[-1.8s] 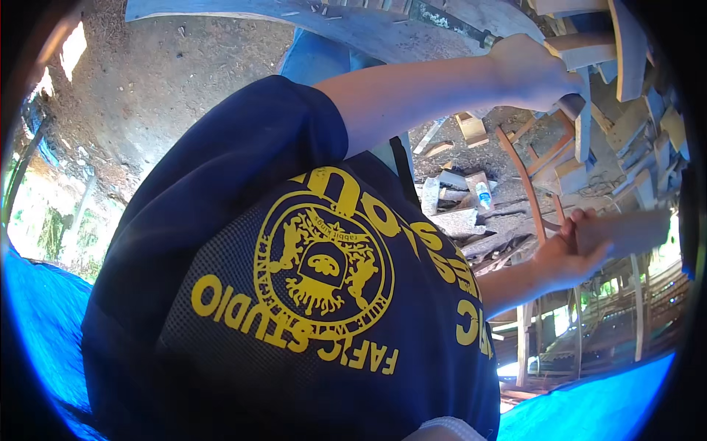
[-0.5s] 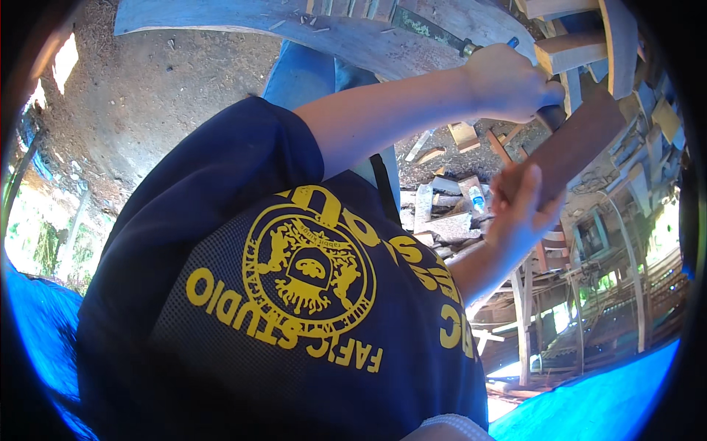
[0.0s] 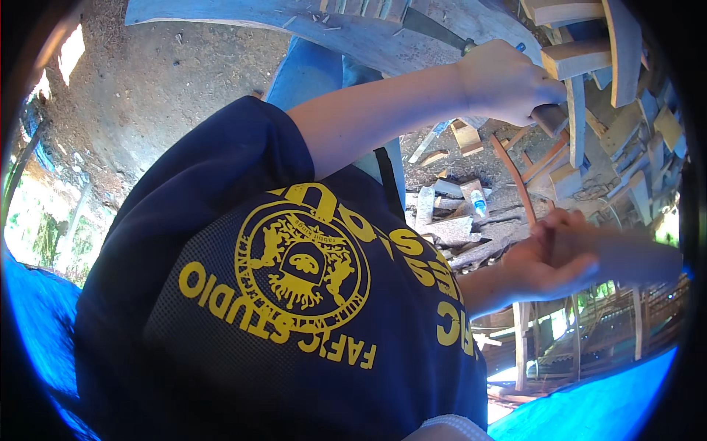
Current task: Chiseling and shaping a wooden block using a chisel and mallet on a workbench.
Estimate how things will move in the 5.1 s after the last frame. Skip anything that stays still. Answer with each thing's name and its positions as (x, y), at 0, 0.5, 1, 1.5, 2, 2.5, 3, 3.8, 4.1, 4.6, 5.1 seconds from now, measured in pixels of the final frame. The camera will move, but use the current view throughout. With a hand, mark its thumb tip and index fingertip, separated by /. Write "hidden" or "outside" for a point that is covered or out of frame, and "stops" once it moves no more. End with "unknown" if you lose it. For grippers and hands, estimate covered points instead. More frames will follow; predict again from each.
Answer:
wide chisel with dark wooden handle: (470, 46) (479, 52) (464, 58) (489, 55) (485, 42) (489, 40) (490, 38) (490, 37) (491, 37) (490, 36) (495, 38)
reddish-brown wooden block mallet: (619, 256) (558, 156) (562, 199) (576, 188) (578, 185) (577, 186) (577, 181) (579, 175) (577, 175) (590, 173) (614, 307)
left hand: (528, 109)/(545, 99) (531, 106)/(545, 96) (509, 99)/(516, 98) (532, 116)/(552, 115) (543, 107)/(556, 101) (546, 106)/(560, 98) (543, 101)/(563, 93) (544, 99)/(567, 90) (546, 98)/(565, 89) (547, 91)/(568, 94) (553, 94)/(569, 97)
right hand: (592, 252)/(586, 214) (544, 174)/(540, 163) (552, 212)/(546, 199) (567, 204)/(561, 193) (567, 200)/(562, 189) (567, 202)/(561, 190) (567, 198)/(561, 187) (568, 190)/(561, 181) (567, 190)/(561, 181) (580, 190)/(570, 180) (615, 295)/(622, 269)

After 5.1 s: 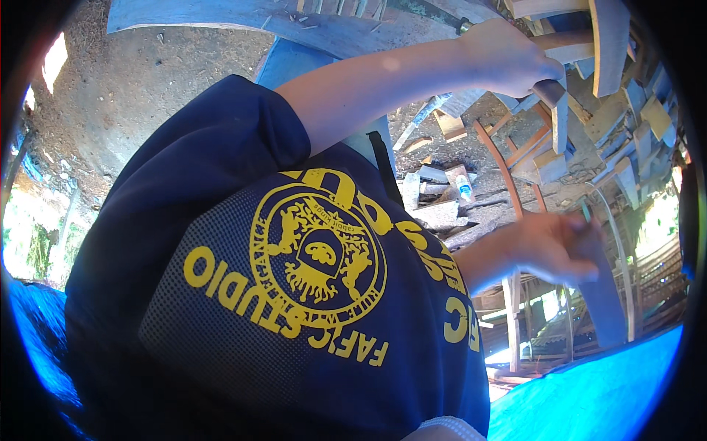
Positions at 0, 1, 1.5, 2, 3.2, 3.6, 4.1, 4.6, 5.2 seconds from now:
wide chisel with dark wooden handle: (465, 25) (454, 25) (456, 27) (454, 29) (448, 16) (443, 15) (438, 18) (411, 62) hidden
reddish-brown wooden block mallet: (598, 281) (626, 251) (621, 250) (539, 126) (558, 114) (547, 103) (553, 130) (483, 173) (442, 66)
left hand: (525, 77)/(542, 79) (513, 73)/(526, 71) (514, 78)/(525, 74) (506, 78)/(521, 73) (507, 59)/(521, 53) (507, 55)/(520, 49) (498, 58)/(506, 52) (456, 96)/(462, 92) unknown
right hand: (597, 269)/(605, 244) (610, 228)/(625, 225) (603, 214)/(604, 202) (547, 155)/(556, 153) (568, 147)/(564, 139) (564, 124)/(554, 119) (546, 145)/(540, 136) (475, 170)/(470, 168) (409, 82)/(443, 75)

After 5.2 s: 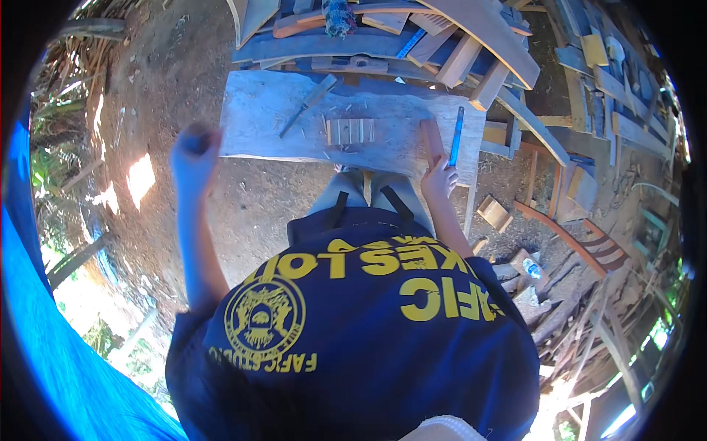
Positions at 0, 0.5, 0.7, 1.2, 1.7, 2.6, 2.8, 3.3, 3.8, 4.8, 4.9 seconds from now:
wide chisel with dark wooden handle: (196, 154) (259, 192) (264, 202) (303, 165) (311, 164) (312, 163) (313, 164) hidden hidden hidden hidden
reddish-brown wooden block mallet: (433, 144) (412, 144) (405, 138) stops
left hand: (225, 133)/(215, 133) (281, 176)/(274, 173) (295, 181)/(291, 174) (339, 146)/(334, 124) (345, 137)/(339, 118) stops
right hand: (429, 172)/(447, 156) (396, 155)/(408, 132) (376, 144)/(381, 112) (373, 145)/(374, 119) (371, 147)/(375, 119) (374, 139)/(373, 120) (376, 143)/(374, 124) (371, 143)/(375, 129) (378, 130)/(376, 121) (378, 125)/(382, 117) (384, 115)/(387, 115)

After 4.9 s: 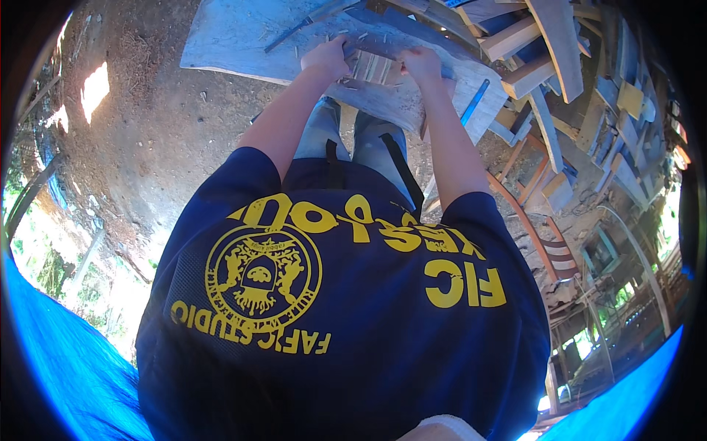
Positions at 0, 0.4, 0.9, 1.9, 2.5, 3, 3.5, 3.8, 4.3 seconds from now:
wide chisel with dark wooden handle: hidden hidden (301, 119) (409, 93) (406, 92) (404, 90) stops
reddish-brown wooden block mallet: (443, 97) (443, 97) (443, 97) (446, 92) (446, 90) (457, 99) (472, 122) (535, 240) (500, 166)
left hand: (348, 72)/(346, 41) (344, 73)/(340, 44) (351, 115)/(351, 101) (457, 138)/(453, 131) (452, 138)/(454, 131) (454, 137)/(445, 130) (451, 140)/(445, 128) (449, 134)/(446, 125) (450, 130)/(447, 122)
right hand: (398, 57)/(401, 58) (409, 88)/(407, 87) (367, 72)/(396, 53) (436, 119)/(447, 115) (429, 113)/(439, 108) (435, 120)/(442, 115) (457, 136)/(463, 133) (508, 194)/(520, 185) (452, 159)/(476, 165)

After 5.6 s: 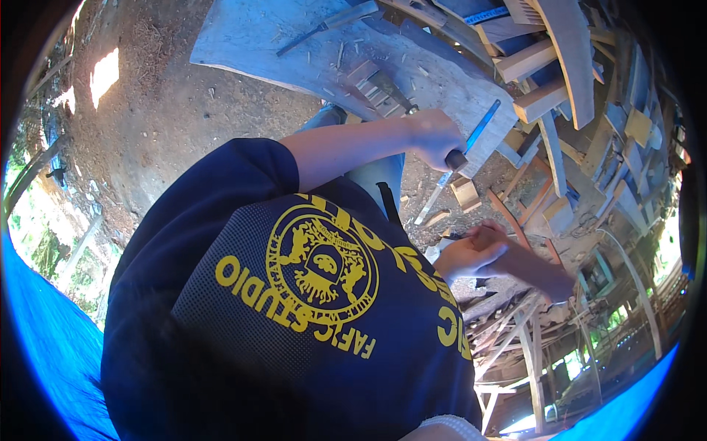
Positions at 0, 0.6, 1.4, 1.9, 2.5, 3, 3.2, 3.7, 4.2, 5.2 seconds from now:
wide chisel with dark wooden handle: (413, 112) (408, 102) (399, 113) (406, 106) (407, 99) (406, 96) (406, 96) (407, 97) (410, 99) (413, 101)
reddish-brown wooden block mallet: (524, 265) (504, 212) (488, 188) (490, 194) (485, 187) (483, 182) (483, 179) (481, 176) (548, 187) (498, 156)
left hand: (448, 166)/(449, 156) (440, 150)/(448, 140) (450, 158)/(448, 142) (460, 146)/(456, 131) (468, 136)/(462, 117) (470, 129)/(462, 113) (470, 129)/(461, 113) (471, 129)/(463, 114) (474, 132)/(463, 120) (476, 134)/(470, 121)
right hand: (471, 203)/(485, 205) (483, 211)/(498, 212) (463, 196)/(479, 192) (466, 201)/(484, 197) (463, 195)/(477, 190) (461, 192)/(476, 186) (460, 191)/(477, 184) (459, 186)/(473, 181) (527, 198)/(539, 191) (478, 177)/(501, 173)

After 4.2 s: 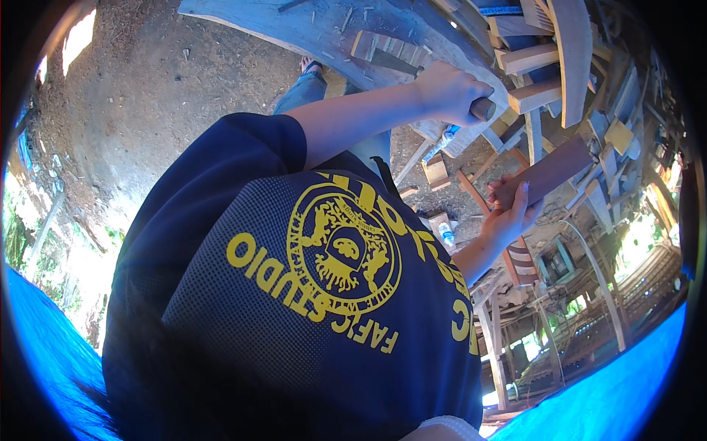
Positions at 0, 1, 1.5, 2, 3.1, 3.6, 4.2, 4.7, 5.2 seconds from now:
wide chisel with dark wooden handle: (420, 73) (422, 75) (422, 77) (425, 80) (416, 78) (409, 70) (415, 61) stops
reddish-brown wooden block mallet: (544, 175) (500, 140) (570, 181) (542, 194) (488, 136) (532, 166) (532, 165) (528, 157) (493, 129)
left hand: (480, 114)/(470, 101) (481, 116)/(476, 103) (476, 115)/(470, 106) (474, 117)/(469, 108) (463, 117)/(459, 107) (464, 114)/(463, 99) (474, 96)/(463, 89) (476, 97)/(468, 90) (476, 103)/(467, 90)
right hand: (526, 182)/(533, 177) (480, 158)/(498, 156) (550, 184)/(545, 177) (524, 173)/(520, 173) (477, 148)/(478, 152) (527, 173)/(516, 167) (525, 175)/(519, 165) (520, 170)/(516, 161) (478, 150)/(488, 149)

